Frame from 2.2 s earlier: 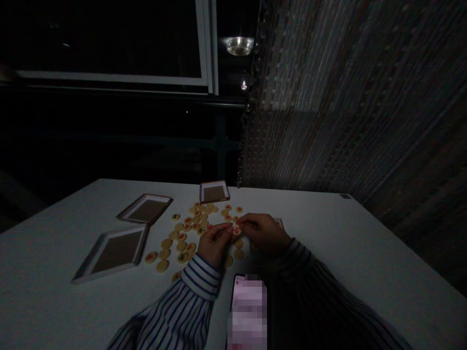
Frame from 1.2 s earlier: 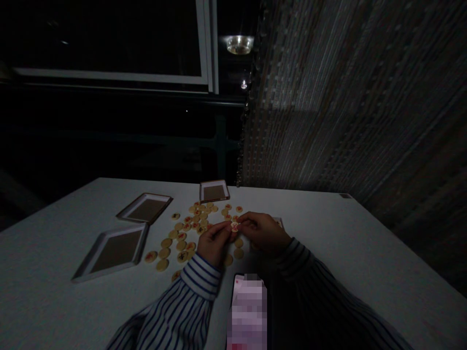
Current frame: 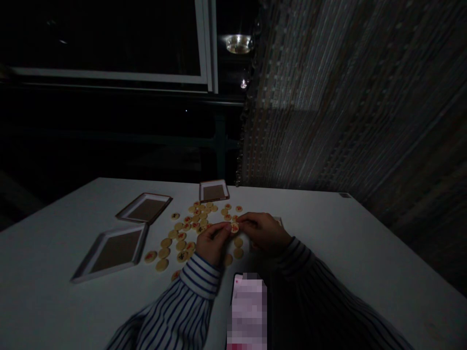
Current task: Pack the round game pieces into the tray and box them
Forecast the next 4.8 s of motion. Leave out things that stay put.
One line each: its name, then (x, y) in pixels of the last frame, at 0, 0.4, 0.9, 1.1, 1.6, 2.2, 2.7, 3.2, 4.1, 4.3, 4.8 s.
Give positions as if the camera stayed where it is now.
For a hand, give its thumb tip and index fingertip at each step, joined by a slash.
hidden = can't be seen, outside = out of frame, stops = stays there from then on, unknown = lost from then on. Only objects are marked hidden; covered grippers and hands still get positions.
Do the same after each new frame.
round wooden game piece with red character: (235, 228) (236, 228) (237, 231) (237, 231) (236, 229) (237, 228) (238, 228) (242, 226) (263, 225) (264, 228) (264, 232)
left hand: (233, 227)/(231, 224) (234, 227)/(232, 224) (234, 228)/(232, 225) (235, 229)/(232, 226) (234, 228)/(232, 225) (235, 230)/(233, 223) (235, 230)/(234, 224) (238, 231)/(237, 224) (244, 245)/(247, 239) stops
right hand: (240, 225)/(236, 225) (242, 228)/(235, 224) (241, 228)/(235, 227) (241, 228)/(234, 226) (243, 228)/(236, 224) (240, 230)/(234, 226) (239, 232)/(235, 222) (243, 232)/(241, 223) (265, 228)/(263, 223) (267, 232)/(266, 229) (267, 236)/(268, 235)

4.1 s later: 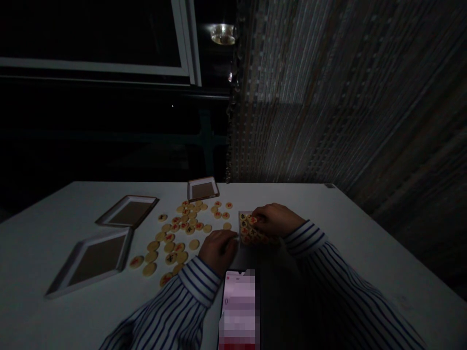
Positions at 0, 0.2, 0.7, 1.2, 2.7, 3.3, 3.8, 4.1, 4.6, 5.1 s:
round wooden game piece with red character: (253, 220) (254, 223) (255, 227) (254, 228) (254, 229) hidden hidden hidden hidden hidden
left hand: (234, 241)/(238, 235) (233, 242)/(238, 236) (234, 243)/(238, 237) (234, 243)/(239, 237) (235, 243)/(238, 238) (235, 243)/(239, 238) (233, 240)/(237, 237) (227, 234)/(229, 231) (221, 230)/(224, 227) (210, 223)/(212, 220)
right hand: (255, 223)/(253, 218) (257, 226)/(256, 224) (258, 230)/(258, 229) (260, 229)/(259, 231) (258, 231)/(258, 233) (262, 222)/(256, 222) (259, 214)/(256, 215) (251, 218)/(248, 217) (233, 228)/(231, 227) (231, 234)/(231, 233)

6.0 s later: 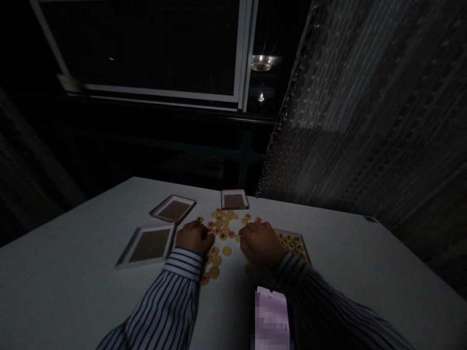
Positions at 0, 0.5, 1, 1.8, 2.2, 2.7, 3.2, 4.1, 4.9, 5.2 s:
round wooden game piece with red character: (211, 225) (211, 227) (211, 228) (214, 224) (217, 224) (231, 231) (240, 237) (270, 230) (274, 244) (275, 246)
left hand: (211, 234)/(207, 232) (211, 232)/(208, 229) (212, 235)/(209, 229) (215, 227)/(212, 222) (219, 227)/(217, 222) (232, 235)/(230, 226) (242, 242)/(240, 233) (272, 234)/(268, 225) (282, 250)/(272, 242) (281, 251)/(272, 246)
right hand: (244, 239)/(241, 238) (237, 240)/(233, 237) (236, 242)/(232, 239) (236, 243)/(232, 241) (242, 236)/(238, 234) (266, 232)/(261, 229) (280, 232)/(276, 229) (290, 229)/(286, 226) (296, 239)/(290, 237) (294, 243)/(288, 238)

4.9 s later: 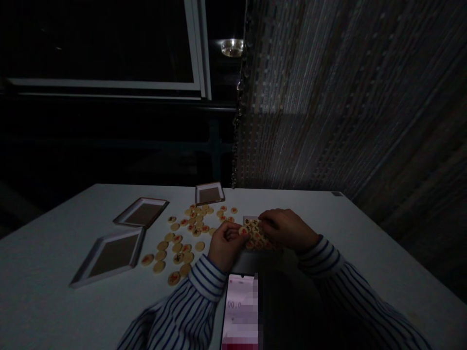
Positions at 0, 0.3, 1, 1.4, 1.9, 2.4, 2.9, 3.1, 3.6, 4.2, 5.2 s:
round wooden game piece with red character: (242, 231) (243, 233) (245, 234) (246, 236) (247, 234) (248, 232) (249, 233) (251, 231) (265, 226) (267, 231) (267, 233)
left hand: (249, 236)/(241, 230) (249, 237)/(241, 233) (249, 234)/(243, 234) (247, 233)/(244, 232) (247, 232)/(245, 232) (246, 232)/(246, 229) (246, 232)/(247, 229) (246, 234)/(247, 230) (250, 246)/(248, 236) stops
right hand: (262, 223)/(259, 222) (262, 227)/(258, 223) (257, 235)/(254, 233) (257, 234)/(254, 233) (252, 237)/(248, 233) (250, 237)/(245, 231) (249, 239)/(246, 232) (252, 236)/(249, 230) (268, 231)/(265, 223) (269, 235)/(270, 232) (269, 234)/(271, 236)

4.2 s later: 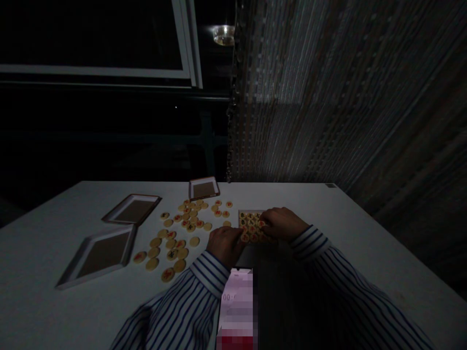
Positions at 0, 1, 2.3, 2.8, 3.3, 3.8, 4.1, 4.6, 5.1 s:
right hand: (264, 228)/(265, 225) (265, 227)/(266, 228) (266, 228)/(267, 231) (266, 228)/(267, 231) (268, 224)/(268, 226) (273, 220)/(273, 217) stops

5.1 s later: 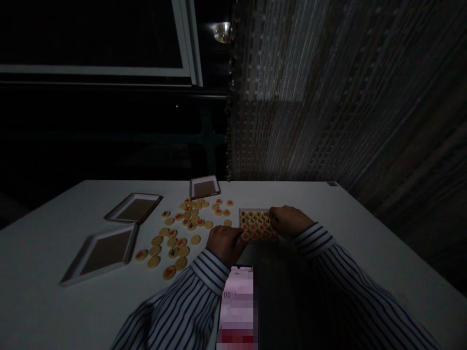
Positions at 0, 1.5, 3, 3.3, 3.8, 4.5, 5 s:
round wooden game piece with red character: (230, 202) (230, 202) hidden hidden hidden (239, 194) (249, 193)
left hand: (245, 240)/(244, 232) (224, 220)/(223, 218) (233, 204)/(231, 206) (233, 203)/(232, 207) (232, 203)/(232, 207) (239, 195)/(240, 189) (250, 194)/(253, 185)
right hand: (274, 220)/(273, 219) (267, 217)/(266, 216) (263, 198)/(260, 199) (265, 198)/(262, 197) stops

